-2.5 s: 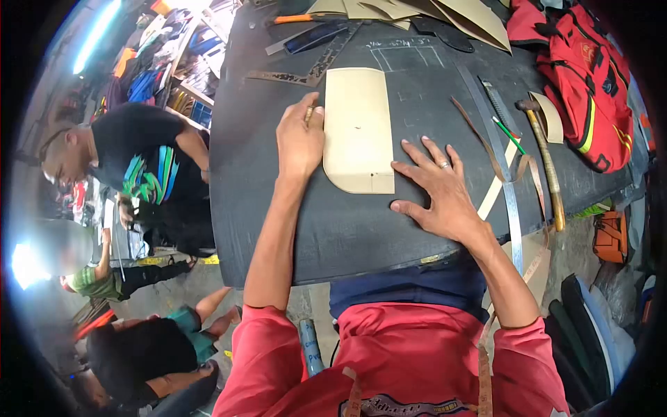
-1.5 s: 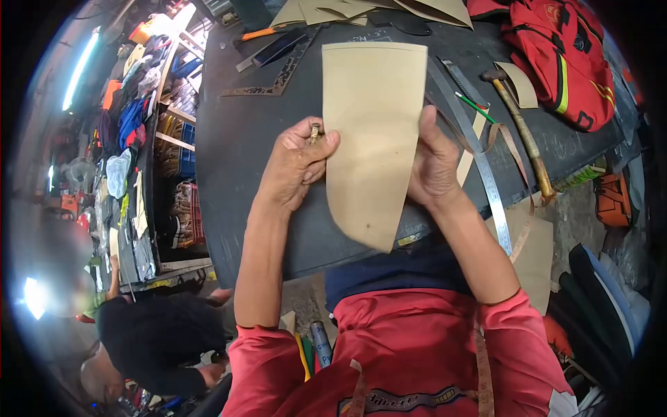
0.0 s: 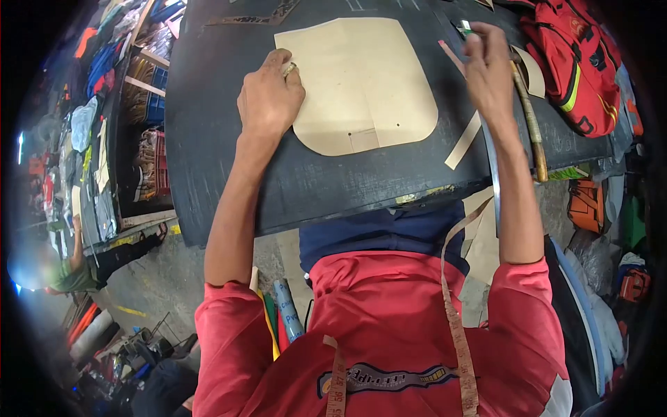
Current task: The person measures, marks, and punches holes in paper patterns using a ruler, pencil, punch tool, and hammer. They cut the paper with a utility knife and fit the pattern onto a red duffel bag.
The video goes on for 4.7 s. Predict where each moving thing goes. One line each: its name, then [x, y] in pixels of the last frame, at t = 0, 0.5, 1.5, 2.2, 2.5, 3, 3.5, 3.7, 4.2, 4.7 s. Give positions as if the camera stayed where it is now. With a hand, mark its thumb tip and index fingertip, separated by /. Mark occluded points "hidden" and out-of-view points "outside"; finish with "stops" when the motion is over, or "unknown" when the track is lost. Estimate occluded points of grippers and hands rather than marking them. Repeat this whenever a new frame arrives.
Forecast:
tan paper pattern with rounded corners: [360, 85] [343, 85] [337, 70] [337, 69] [337, 69] [336, 69] [336, 68] stops
green pencil: [464, 29] [369, 29] [364, 40] [364, 39] [366, 39] [368, 40] [369, 40] [368, 39] [380, 35] [380, 40]
left hand: [292, 72]/[286, 56] [282, 62]/[274, 65] [353, 105]/[352, 95] stops
right hand: [474, 33]/[472, 28] [356, 35]/[358, 49] [335, 45]/[350, 47] [336, 47]/[351, 49] [337, 46]/[353, 48] [341, 45]/[353, 48] [341, 45]/[355, 49] [341, 45]/[355, 49] [350, 35]/[365, 38] [352, 43]/[370, 47]

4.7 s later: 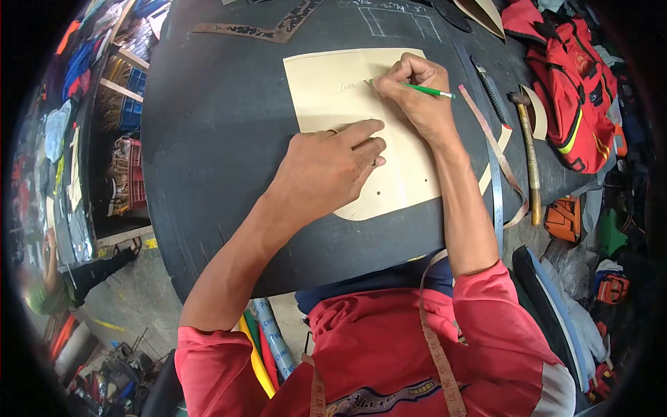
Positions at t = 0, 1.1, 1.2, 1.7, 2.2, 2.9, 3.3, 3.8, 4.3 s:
tan paper pattern with rounded corners: [365, 113] [365, 114] [365, 114] [367, 113] [367, 113] [372, 131] [369, 136] [367, 112] [371, 118]
green pencil: [415, 88] [424, 86] [425, 86] [432, 85] [427, 86] [442, 79] [428, 69] [418, 51] [430, 64]
small metal hole punch: hidden hidden hidden hidden hidden [272, 94] [293, 109] [318, 129] [315, 131]
left hand: [377, 164]/[378, 150] [374, 164]/[377, 150] [375, 164]/[378, 150] [373, 162]/[377, 149] [374, 163]/[377, 149] [311, 100]/[288, 66] [287, 88]/[292, 80] [341, 134]/[330, 111] [341, 138]/[327, 116]
right hand: [378, 82]/[398, 91] [385, 79]/[409, 89] [386, 79]/[409, 90] [394, 79]/[416, 88] [388, 80]/[412, 90] [407, 56]/[415, 61] [403, 63]/[403, 60] [397, 41]/[395, 34] [410, 48]/[402, 45]

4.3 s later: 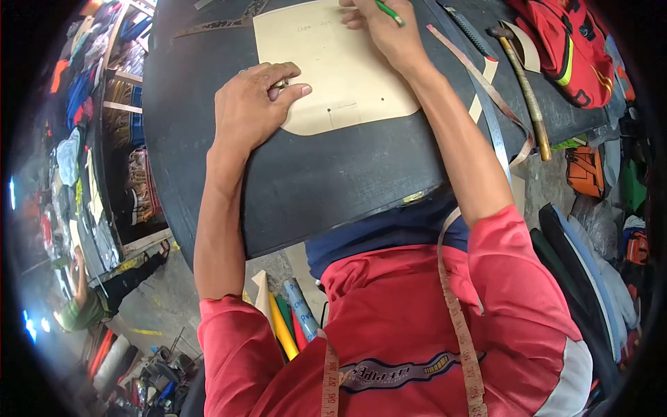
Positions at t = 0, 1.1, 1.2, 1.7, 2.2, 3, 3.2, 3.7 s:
tan paper pattern with rounded corners: [333, 65] [337, 61] [342, 60] [372, 64] [337, 87] [340, 97] [334, 96] [314, 95]
green pencil: [384, 8] [423, 105] [433, 117] [441, 118] [509, 96] [477, 67] [469, 60] [469, 60]
small metal hole punch: [280, 84] hidden hidden outside outside hidden hidden hidden
left hand: [307, 87]/[294, 73] [260, 54]/[263, 42] [291, 37]/[296, 26] outside [362, 41]/outside [280, 45]/[267, 22] [267, 49]/[257, 27] [234, 57]/[225, 41]
right hand: outside [375, 112]/[410, 72] [392, 122]/[424, 84] [426, 115]/[441, 86] [530, 103]/[523, 75] [466, 70]/[466, 56] [463, 74]/[461, 62] [462, 77]/[458, 65]

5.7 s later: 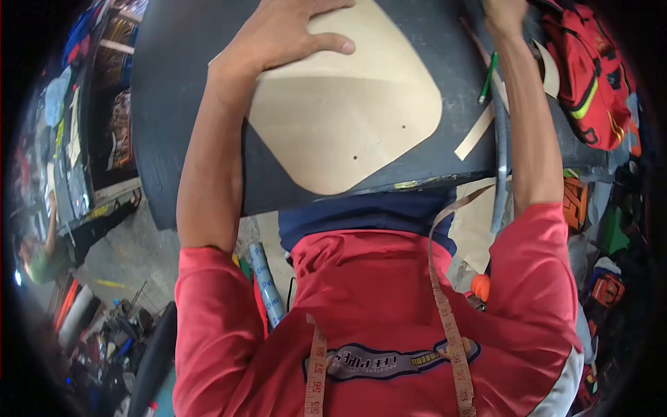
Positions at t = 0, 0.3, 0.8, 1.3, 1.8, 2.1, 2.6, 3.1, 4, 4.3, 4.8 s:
tan paper pattern with rounded corners: [339, 94] [340, 99] [349, 86] [334, 97] [336, 98] [336, 98] [330, 99] [350, 26] [360, 12] [360, 12] [361, 2]
small metal hole punch: hidden [453, 35] [447, 37] [413, 45] [450, 39] [477, 49] [475, 50] outside [476, 11] [481, 17] [487, 14]
left hand: [348, 52]/outside [352, 43]/outside [343, 44]/outside [336, 39]/[356, 2] [342, 43]/[357, 1] [340, 43]/[355, 1] [358, 33]/outside outside outside outside outside
right hand: outside [483, 30]/[484, 20] [457, 48]/[454, 40] [428, 47]/[420, 33] [451, 42]/[451, 29] [464, 44]/[475, 38] [456, 48]/[454, 35] outside outside outside outside

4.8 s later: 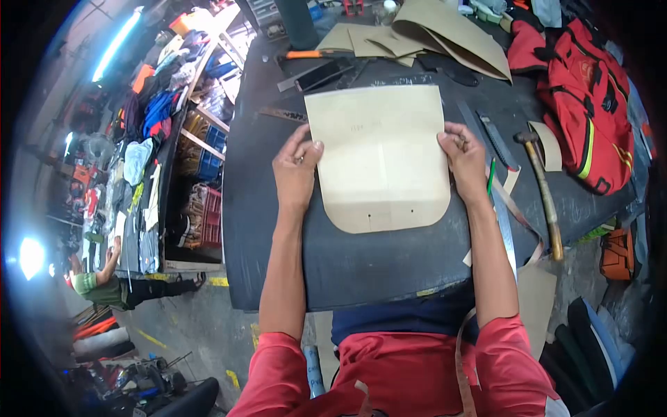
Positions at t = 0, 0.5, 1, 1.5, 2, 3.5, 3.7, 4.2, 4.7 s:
tan paper pattern with rounded corners: [379, 156] [382, 160] [383, 161] [381, 161] [383, 163] [380, 152] [380, 146] [472, 117] [614, 249]
left hand: [321, 144]/[311, 126] [320, 146]/[314, 133] [319, 149]/[315, 132] [323, 150]/[308, 128] [323, 148]/[307, 123] [324, 157]/[311, 135] [322, 155]/[309, 133] [330, 142]/[320, 146] [461, 184]/[412, 164]
right hand: [438, 133]/[437, 126] [441, 136]/[440, 128] [439, 134]/[439, 127] [441, 135]/[440, 128] [444, 133]/[443, 127] [425, 149]/[428, 113] [427, 148]/[430, 119] [490, 138]/[485, 128] [613, 284]/[611, 279]

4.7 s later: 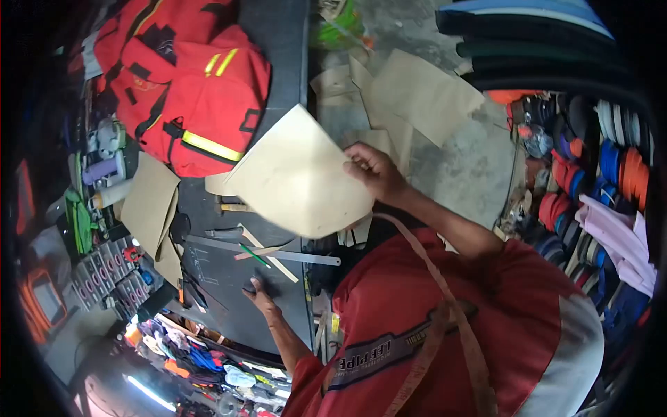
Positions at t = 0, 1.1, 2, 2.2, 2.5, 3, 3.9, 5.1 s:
tan paper pattern with rounded corners: [300, 175] [513, 157] [541, 129] [528, 135] [493, 41] outside hidden [151, 53]
red duffel bag: [185, 83] [185, 83] [185, 83] [185, 83] [185, 83] [179, 61] [188, 67] [192, 61]
left hand: [251, 278]/[243, 286] [297, 189]/[254, 166] [298, 193]/[255, 169] [298, 194]/[256, 169] [296, 196]/[256, 169] [140, 72]/[127, 90] [219, 21]/[223, 29] [143, 77]/[144, 98]
right hand: [345, 167]/[343, 161] [534, 175]/[534, 177] [563, 162]/[564, 159] [549, 165]/[548, 161] [519, 64]/[521, 62] unknown

